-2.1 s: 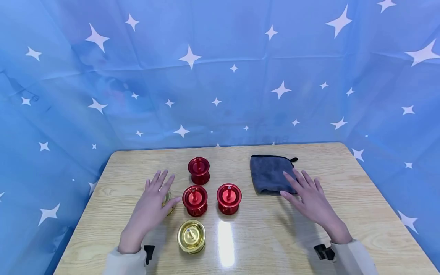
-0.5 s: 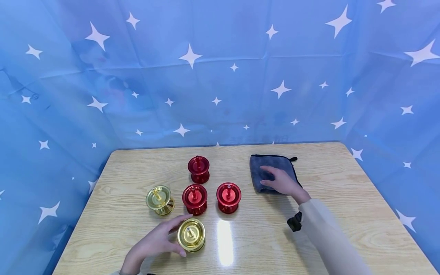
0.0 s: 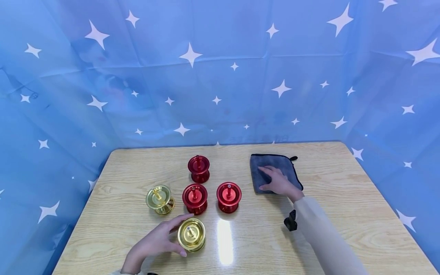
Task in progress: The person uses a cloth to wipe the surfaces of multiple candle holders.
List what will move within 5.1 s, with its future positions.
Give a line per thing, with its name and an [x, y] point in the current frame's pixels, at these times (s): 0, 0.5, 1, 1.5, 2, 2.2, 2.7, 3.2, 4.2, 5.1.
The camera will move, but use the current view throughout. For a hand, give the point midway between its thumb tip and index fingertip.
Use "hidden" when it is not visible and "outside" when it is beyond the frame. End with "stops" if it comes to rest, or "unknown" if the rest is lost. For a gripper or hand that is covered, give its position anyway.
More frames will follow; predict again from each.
gold candle holder: [191, 235] [193, 235] [201, 232] [220, 215] [235, 198] [240, 190] [243, 167] [244, 168] stops
dark gray cloth: [274, 173] [273, 176] [275, 180] [275, 180] [279, 178] [280, 173] [277, 153] [263, 165] [259, 168] [263, 169]
left hand: [196, 234] [198, 235] [207, 232] [227, 215] [242, 196] [246, 188] [250, 164] [251, 165] [253, 169] [257, 167]
right hand: [264, 177] [263, 182] [267, 185] [276, 181] [284, 171] [286, 165] [289, 148] [265, 160] [260, 169] [262, 166]

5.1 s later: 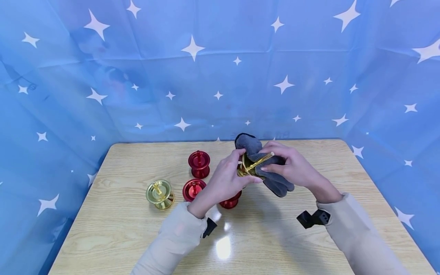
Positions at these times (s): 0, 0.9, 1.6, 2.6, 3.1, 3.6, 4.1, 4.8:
gold candle holder: [247, 167] [251, 171] [247, 174] [248, 171] [243, 158] [240, 162] stops
dark gray cloth: [266, 166] [271, 166] [265, 169] [271, 173] [273, 162] [261, 169] [266, 177] [263, 177]
left hand: [259, 163] [258, 167] [258, 169] [257, 168] [248, 154] [249, 159] [252, 165] [251, 163]
right hand: [265, 163] [272, 162] [266, 170] [272, 162] [278, 152] [263, 163] [264, 171] [262, 167]

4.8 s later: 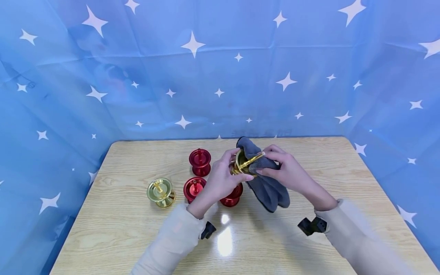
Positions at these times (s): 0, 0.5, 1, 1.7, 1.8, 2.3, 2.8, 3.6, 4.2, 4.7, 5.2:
gold candle holder: [243, 164] [247, 176] [246, 164] [249, 172] [246, 169] [248, 168] [247, 168] [246, 170] [248, 174] [251, 170] [244, 163]
dark gray cloth: [265, 176] [265, 170] [266, 176] [270, 173] [268, 176] [268, 175] [269, 176] [271, 178] [270, 178] [275, 175] [280, 166]
left hand: [252, 162] [256, 170] [255, 163] [256, 165] [255, 164] [253, 163] [255, 164] [257, 164] [256, 172] [257, 181] [250, 169]
right hand: [263, 166] [265, 168] [266, 163] [267, 163] [265, 163] [267, 165] [265, 163] [267, 165] [268, 162] [271, 157] [286, 152]

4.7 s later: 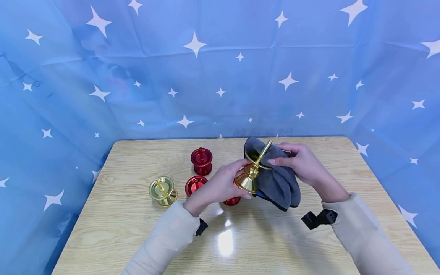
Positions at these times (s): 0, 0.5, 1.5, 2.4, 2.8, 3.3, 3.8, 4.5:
gold candle holder: [252, 169] [245, 162] [248, 162] stops
dark gray cloth: [276, 174] [281, 166] [269, 176] [271, 178] [268, 177] stops
left hand: [258, 179] [251, 168] [255, 167] [255, 169] [255, 167] [257, 167] [256, 166] [253, 167]
right hand: [272, 156] [287, 152] [272, 162] stops

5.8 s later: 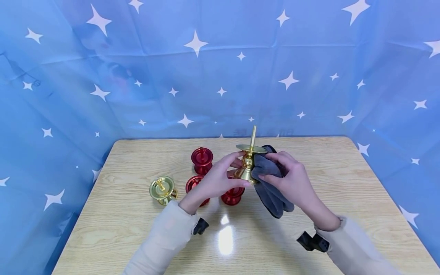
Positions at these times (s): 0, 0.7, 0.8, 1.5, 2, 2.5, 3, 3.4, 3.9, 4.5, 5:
gold candle holder: [248, 163] [251, 173] [251, 173] [237, 170] [207, 196] [193, 220] [194, 229] [193, 231] [194, 234] stops
dark gray cloth: [271, 181] [273, 181] [273, 181] [275, 172] [285, 173] [286, 175] stops
left hand: [254, 168] [251, 160] [250, 159] [236, 161] [206, 191] [193, 216] [195, 227] [194, 229] [194, 232] [187, 214] [197, 184]
right hand: [268, 167] [272, 174] [272, 174] [280, 165] [290, 161] [291, 162] [290, 163] stops

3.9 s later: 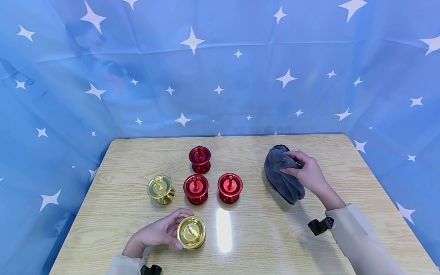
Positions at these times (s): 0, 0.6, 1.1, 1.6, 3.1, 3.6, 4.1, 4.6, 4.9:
red candle holder: [196, 189] [196, 189] [196, 189] [196, 189] [228, 154] [240, 156] [240, 156] [243, 156] [244, 156]
dark gray cloth: [283, 174] [283, 174] [282, 175] [281, 175] [278, 153] [269, 156] stops
left hand: [192, 231] [185, 213] [195, 183] [201, 186] [235, 151] [247, 153] [249, 154] [253, 154] [253, 153]
right hand: [287, 161] [288, 161] [286, 162] [285, 162] [284, 143] [269, 149] [263, 153] stops

